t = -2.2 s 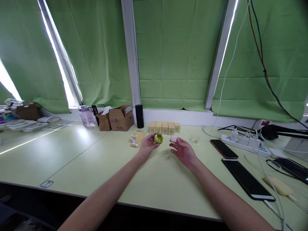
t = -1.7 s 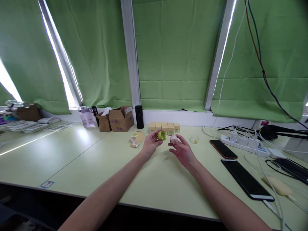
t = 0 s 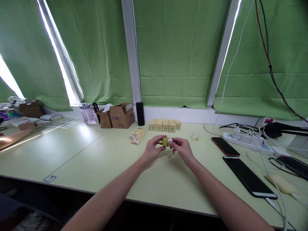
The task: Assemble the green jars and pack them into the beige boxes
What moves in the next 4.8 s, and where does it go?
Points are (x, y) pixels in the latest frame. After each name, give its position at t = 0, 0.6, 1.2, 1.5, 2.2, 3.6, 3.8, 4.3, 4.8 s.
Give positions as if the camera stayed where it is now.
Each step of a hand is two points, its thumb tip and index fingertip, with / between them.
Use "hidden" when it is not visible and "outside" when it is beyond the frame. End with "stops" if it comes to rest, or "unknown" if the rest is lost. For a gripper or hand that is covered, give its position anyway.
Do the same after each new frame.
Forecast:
white round jar insert: (170, 142) (169, 143) (168, 142) (167, 140) (167, 142) (166, 141) stops
left hand: (165, 148)/(166, 137) (166, 149)/(167, 139) (168, 146)/(166, 135) (164, 141)/(165, 136) (167, 144)/(171, 141) stops
right hand: (168, 142)/(168, 142) (168, 141)/(168, 142) (168, 139)/(167, 143) (169, 143)/(170, 139) (169, 145)/(165, 139) (169, 145)/(164, 137) (169, 145)/(164, 137) (169, 146)/(163, 139) (168, 145)/(163, 139)

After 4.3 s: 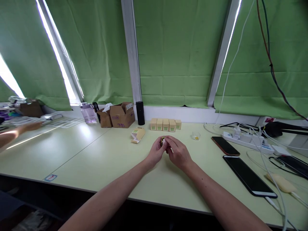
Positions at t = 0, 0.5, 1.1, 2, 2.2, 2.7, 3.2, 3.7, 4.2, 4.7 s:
white round jar insert: (164, 141) (164, 140) (164, 140) (164, 140) (165, 140) (166, 140) (170, 135) hidden hidden hidden
left hand: (168, 141)/(169, 139) (168, 141)/(169, 139) (168, 141)/(168, 139) (168, 140)/(169, 137) (167, 140)/(169, 138) (168, 140)/(170, 138) (163, 138)/(164, 136) (165, 147)/(167, 135) (166, 146)/(168, 137) (165, 142)/(163, 136)
right hand: (168, 145)/(163, 138) (168, 144)/(163, 138) (168, 145)/(162, 139) (169, 145)/(163, 137) (168, 146)/(167, 133) (169, 145)/(168, 135) (170, 139)/(171, 133) (172, 135)/(170, 139) (171, 137)/(170, 146) (190, 135)/(191, 133)

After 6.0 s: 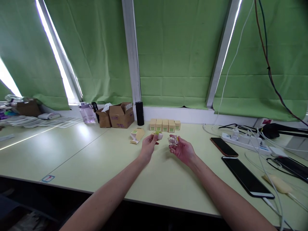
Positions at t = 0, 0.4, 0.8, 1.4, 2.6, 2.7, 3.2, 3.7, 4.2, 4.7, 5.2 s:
green jar lid: (158, 135) (158, 134) (159, 135) (161, 136) (164, 138) (164, 138) (164, 140) (164, 141) (165, 142) (167, 140) (167, 140)
clear jar base: (173, 141) (169, 143) (167, 147) (167, 145) (167, 145) (167, 145) (167, 146) (167, 145) stops
left hand: (157, 134)/(159, 137) (158, 135)/(160, 137) (159, 136)/(161, 138) (161, 137)/(162, 140) (165, 140)/(163, 141) (165, 140)/(163, 141) (165, 141)/(164, 142) (166, 142)/(165, 141) (166, 142)/(165, 139) (166, 144)/(164, 137) (167, 145)/(165, 138)
right hand: (177, 137)/(172, 136) (169, 143)/(169, 140) (165, 151)/(168, 141) (167, 149)/(168, 142) (167, 149)/(168, 142) (167, 149)/(168, 143) (166, 150)/(168, 142) (166, 148)/(167, 142) (166, 148)/(167, 142) (169, 145)/(171, 137) (168, 143)/(169, 137)

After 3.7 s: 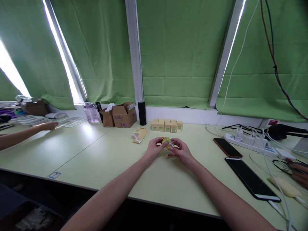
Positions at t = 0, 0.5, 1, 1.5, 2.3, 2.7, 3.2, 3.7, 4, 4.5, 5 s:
green jar lid: (167, 141) (167, 141) (170, 139) (170, 139) (174, 137) (171, 139) (169, 140) (167, 145) (167, 147) stops
clear jar base: (170, 145) (169, 145) (170, 145) (170, 143) (175, 140) (172, 142) (171, 143) (168, 148) (167, 152) stops
left hand: (168, 142)/(167, 141) (169, 142)/(168, 139) (168, 144)/(166, 136) (170, 144)/(167, 137) (165, 141)/(165, 136) (169, 143)/(166, 136) (170, 146)/(168, 138) (167, 149)/(168, 141) (167, 152)/(169, 144) (155, 141)/(153, 132) (143, 135)/(136, 130)
right hand: (169, 147)/(170, 142) (169, 148)/(170, 142) (171, 145)/(174, 137) (171, 143)/(172, 137) (179, 138)/(175, 137) (174, 142)/(177, 134) (171, 146)/(176, 134) (176, 143)/(179, 135) stops

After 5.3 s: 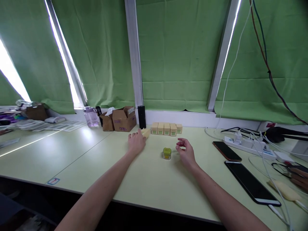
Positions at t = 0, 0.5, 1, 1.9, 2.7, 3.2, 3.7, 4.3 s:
beige box: (145, 133) (176, 134) (175, 140) (172, 145) (167, 140) (169, 141) (168, 143) (166, 144)
left hand: (144, 137)/(140, 130) (167, 146)/(168, 135) (164, 145)/(167, 132) (164, 150)/(165, 138) (164, 144)/(160, 136) (166, 149)/(168, 139) (164, 146)/(165, 138) (165, 145)/(164, 139)
right hand: (177, 145)/(178, 141) (170, 143)/(172, 138) (175, 147)/(178, 137) (174, 151)/(174, 138) (174, 146)/(172, 139) (176, 143)/(173, 139) (176, 144)/(171, 138) (171, 147)/(170, 139)

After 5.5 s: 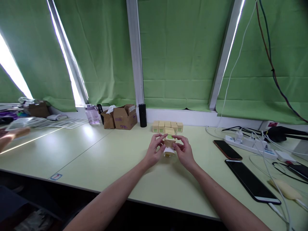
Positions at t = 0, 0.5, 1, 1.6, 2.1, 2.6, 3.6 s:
beige box: (169, 141) (169, 141) (167, 141) (166, 142) (166, 142) (167, 141) (165, 134)
left hand: (165, 145)/(167, 135) (168, 149)/(166, 135) (165, 145)/(164, 137) (165, 144)/(163, 138) (165, 144)/(163, 138) (166, 143)/(163, 138) (164, 142)/(161, 132)
right hand: (174, 143)/(173, 138) (173, 143)/(172, 138) (172, 146)/(170, 139) (170, 149)/(170, 141) (169, 148)/(170, 141) (170, 146)/(170, 141) (167, 152)/(165, 139)

